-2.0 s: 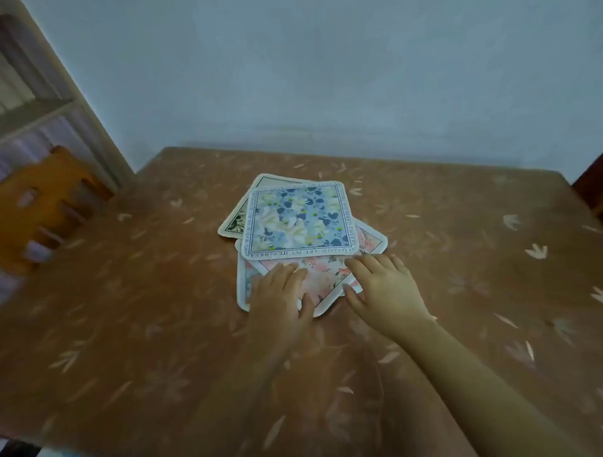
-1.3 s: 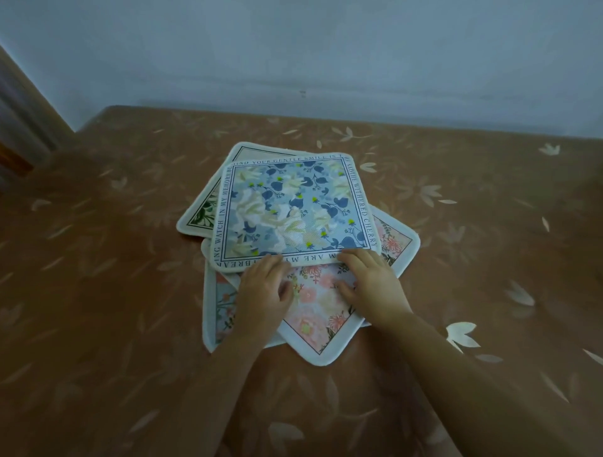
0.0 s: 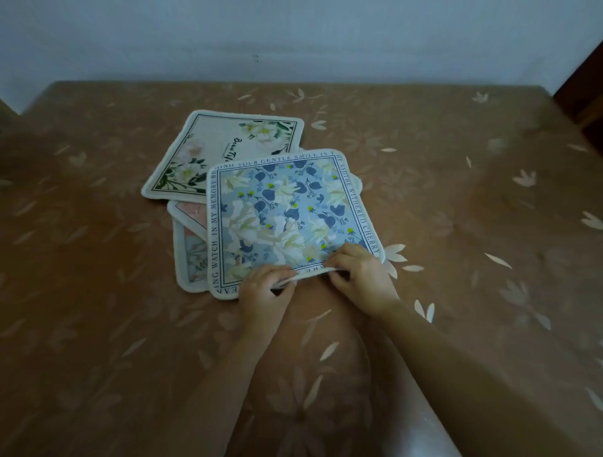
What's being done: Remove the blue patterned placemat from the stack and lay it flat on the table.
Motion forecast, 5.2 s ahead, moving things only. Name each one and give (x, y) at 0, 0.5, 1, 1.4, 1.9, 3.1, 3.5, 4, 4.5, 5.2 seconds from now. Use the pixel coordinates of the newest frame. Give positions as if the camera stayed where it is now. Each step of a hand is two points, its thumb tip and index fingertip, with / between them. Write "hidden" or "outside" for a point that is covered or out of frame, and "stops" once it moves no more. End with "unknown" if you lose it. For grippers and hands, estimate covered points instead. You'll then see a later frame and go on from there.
blue floral placemat: (287, 219) (384, 305) (475, 420) (477, 442) (499, 426) (482, 405) (489, 409) (494, 389) (496, 397) (525, 409)
left hand: (294, 282)/(295, 271) (372, 373)/(374, 365) outside outside outside outside/(402, 450) outside/(414, 455) outside outside outside
right hand: (332, 270)/(326, 266) (418, 374)/(413, 367) outside outside outside outside/(458, 444) outside outside outside/(546, 451) outside

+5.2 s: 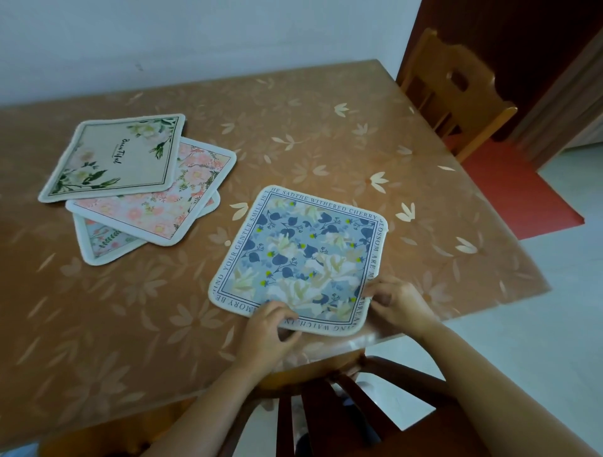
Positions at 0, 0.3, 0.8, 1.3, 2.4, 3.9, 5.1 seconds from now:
left hand: (300, 329)/(297, 319) (290, 321)/(291, 317) (307, 332)/(303, 329) (260, 327)/(263, 325) (266, 335)/(267, 328) (268, 340)/(265, 338) (271, 337)/(266, 333)
right hand: (373, 302)/(364, 298) (372, 303)/(362, 298) (320, 328)/(316, 319) (331, 328)/(326, 321) (352, 318)/(350, 314) (352, 321)/(353, 319) (348, 321)/(348, 315)

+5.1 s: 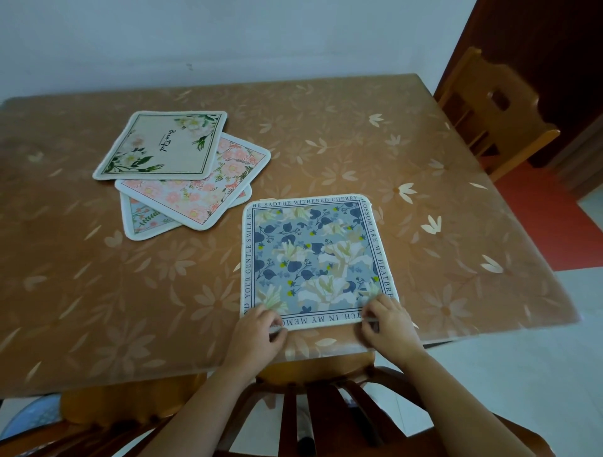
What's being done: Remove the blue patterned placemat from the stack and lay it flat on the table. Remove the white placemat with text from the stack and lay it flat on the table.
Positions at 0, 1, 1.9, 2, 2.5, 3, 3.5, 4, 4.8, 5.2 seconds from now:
white placemat with 'Beautiful' text: (165, 144) (165, 144) (165, 144) (165, 144) (165, 144) (165, 144) (165, 144) (165, 144) (165, 144) (165, 190)
pink floral placemat: (202, 185) (202, 185) (202, 185) (202, 185) (202, 185) (202, 185) (202, 185) (203, 185) (177, 232) (157, 261)
left hand: (287, 326)/(283, 322) (245, 372)/(219, 337) outside outside outside (126, 250)/(127, 233) (156, 242)/(157, 228) (149, 244)/(152, 233) (121, 265)/(121, 260) (75, 286)/(77, 278)
right hand: (363, 322)/(364, 316) (346, 326)/(346, 292) outside outside (78, 273)/(83, 243) (169, 229)/(176, 213) (188, 227)/(190, 215) (191, 220)/(192, 219) (153, 259)/(156, 248) (133, 249)/(140, 234)

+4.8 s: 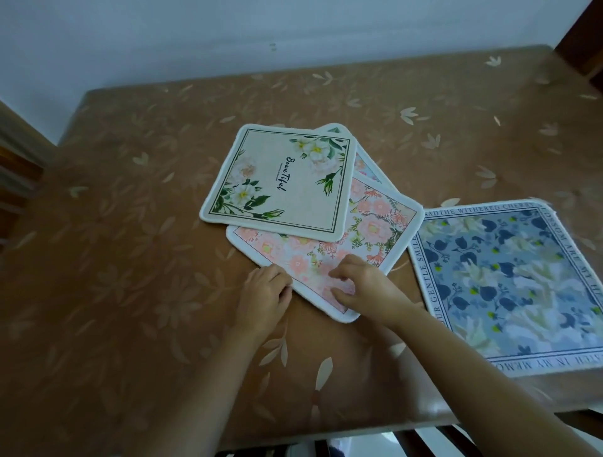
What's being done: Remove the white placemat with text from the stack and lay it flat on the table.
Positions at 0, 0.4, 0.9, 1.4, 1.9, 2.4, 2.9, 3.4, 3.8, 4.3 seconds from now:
white placemat with 'Beautiful' text: (284, 177) (273, 194) (268, 194) (253, 237) (187, 311) (138, 325) (86, 332) outside outside outside
pink floral placemat: (325, 247) (303, 280) (302, 258) stops
left hand: (286, 291)/(288, 286) (235, 315)/(238, 307) (234, 323)/(236, 308) (239, 310)/(242, 297) (150, 367)/(161, 358) (95, 400)/(103, 389) (63, 400)/(67, 397) outside outside outside
right hand: (333, 288)/(330, 273) (295, 272)/(298, 253) (289, 265)/(289, 260) (271, 313)/(266, 311) (214, 390)/(213, 378) (151, 398)/(150, 390) (98, 395)/(94, 392) (12, 422)/(13, 413) (32, 398)/(31, 387) (23, 398)/(21, 388)

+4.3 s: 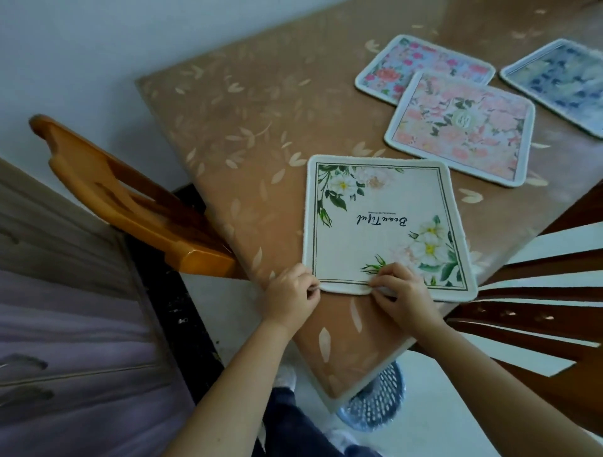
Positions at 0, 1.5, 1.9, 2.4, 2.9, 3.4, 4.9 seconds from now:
white placemat with 'Beautiful' text: (383, 221) (301, 149) (279, 137) (278, 137) (272, 132) (256, 126) (260, 134)
left hand: (312, 290)/(314, 290) (227, 147)/(230, 146) (205, 146)/(205, 142) (230, 173)/(237, 170) (223, 160)/(225, 161) (214, 171)/(228, 159) (214, 159)/(219, 155)
right hand: (376, 295)/(371, 287) (260, 183)/(264, 183) (237, 172)/(243, 174) (253, 200)/(263, 191) (238, 197)/(253, 188) (240, 190)/(253, 174) (223, 166)/(225, 166)

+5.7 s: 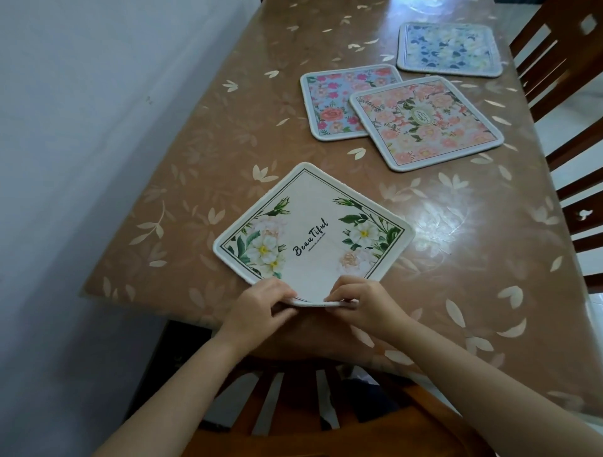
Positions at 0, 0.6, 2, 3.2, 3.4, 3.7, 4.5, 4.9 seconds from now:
white placemat with 'Beautiful' text: (313, 237) (305, 233) (298, 235) stops
left hand: (293, 311)/(294, 296) (273, 308)/(277, 308) (241, 293)/(247, 289) (248, 305)/(249, 298) (250, 306)/(246, 300) (252, 304)/(246, 301) (255, 305)/(244, 301) (258, 303)/(247, 299)
right hand: (327, 306)/(324, 303) (351, 285)/(349, 282) (331, 305)/(330, 304) (332, 317)/(329, 306) (333, 321)/(333, 308) (330, 317)/(333, 313) (330, 320)/(330, 317) (334, 314)/(333, 311)

